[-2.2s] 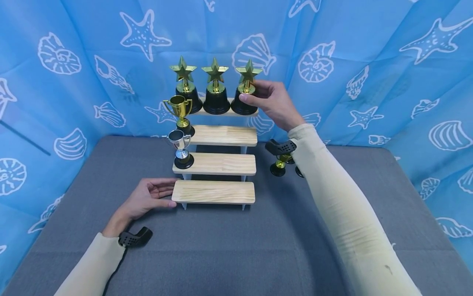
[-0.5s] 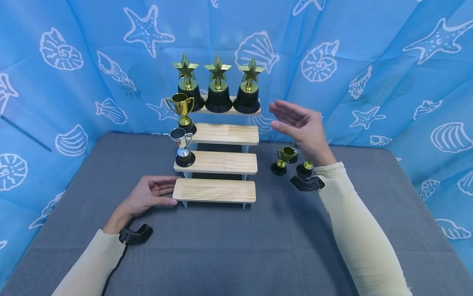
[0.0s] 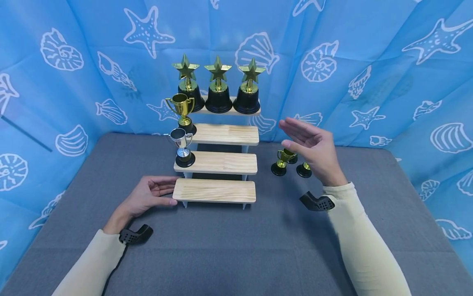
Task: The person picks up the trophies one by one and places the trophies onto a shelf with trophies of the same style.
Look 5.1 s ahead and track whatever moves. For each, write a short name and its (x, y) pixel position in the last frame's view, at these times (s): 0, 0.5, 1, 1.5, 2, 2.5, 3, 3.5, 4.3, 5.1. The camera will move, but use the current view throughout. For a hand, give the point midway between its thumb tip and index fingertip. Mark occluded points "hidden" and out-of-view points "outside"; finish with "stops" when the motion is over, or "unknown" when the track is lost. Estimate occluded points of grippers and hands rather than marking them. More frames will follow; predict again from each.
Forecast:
right hand: (289, 130) (296, 143) (304, 143) (319, 139) (322, 142) (319, 147) (315, 152) (312, 157) (308, 162) (307, 164)

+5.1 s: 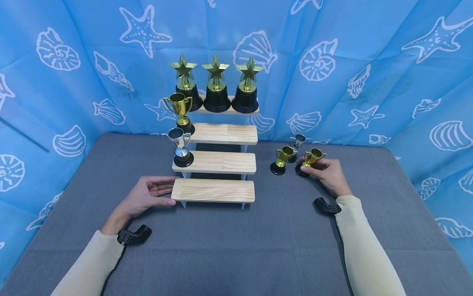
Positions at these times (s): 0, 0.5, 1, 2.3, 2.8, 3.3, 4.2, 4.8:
small gold cup trophy: (310, 161) (309, 161) (310, 161) (315, 152) (313, 151) (307, 153) (291, 158) (283, 161)
right hand: (306, 163) (305, 163) (306, 162) (310, 153) (308, 153) (301, 155) (284, 161) (277, 165)

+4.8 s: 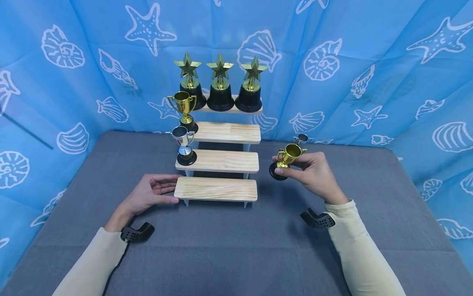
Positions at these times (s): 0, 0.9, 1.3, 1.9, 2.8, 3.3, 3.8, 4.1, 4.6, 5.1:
small gold cup trophy: (286, 160) (269, 142) (258, 135) (248, 131) (236, 128) (226, 127) (219, 122) (219, 120) (216, 117) (216, 115)
right hand: (280, 165) (263, 148) (252, 140) (243, 136) (232, 134) (224, 136) (217, 134) (216, 131) (213, 127) (213, 124)

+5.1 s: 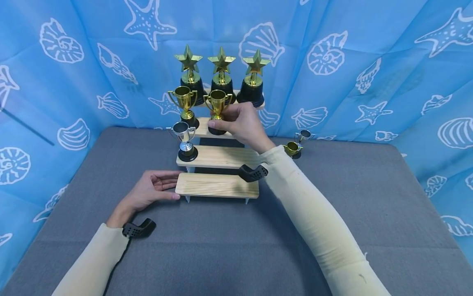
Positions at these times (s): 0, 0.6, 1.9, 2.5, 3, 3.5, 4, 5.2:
right hand: (215, 120) (215, 120) (216, 121) (218, 120) (224, 118) (236, 120) (259, 126) (302, 137)

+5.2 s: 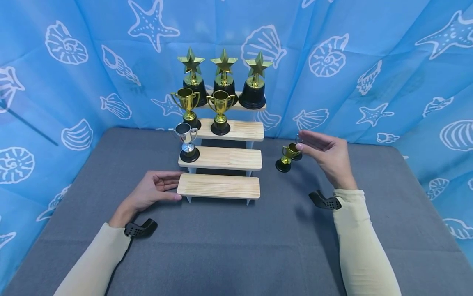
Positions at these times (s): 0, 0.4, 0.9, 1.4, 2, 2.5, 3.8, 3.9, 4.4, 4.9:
right hand: (304, 139) (301, 142) (299, 145) (297, 148) (293, 153) (288, 157) (285, 159) (285, 160) (286, 159) (287, 156)

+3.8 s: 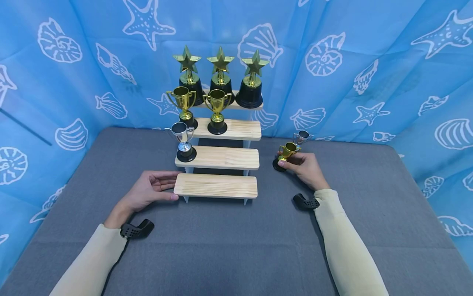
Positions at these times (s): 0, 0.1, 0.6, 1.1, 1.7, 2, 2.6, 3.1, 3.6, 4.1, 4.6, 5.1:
small gold cup trophy: (285, 155) (285, 156) (285, 156) (287, 152) (289, 144) (289, 143) (286, 143) (278, 137) (264, 130) (252, 128) (248, 124) (248, 118)
right hand: (283, 159) (282, 159) (284, 159) (285, 155) (285, 148) (284, 146) (281, 145) (273, 141) (259, 134) (248, 132) (246, 131) (245, 126)

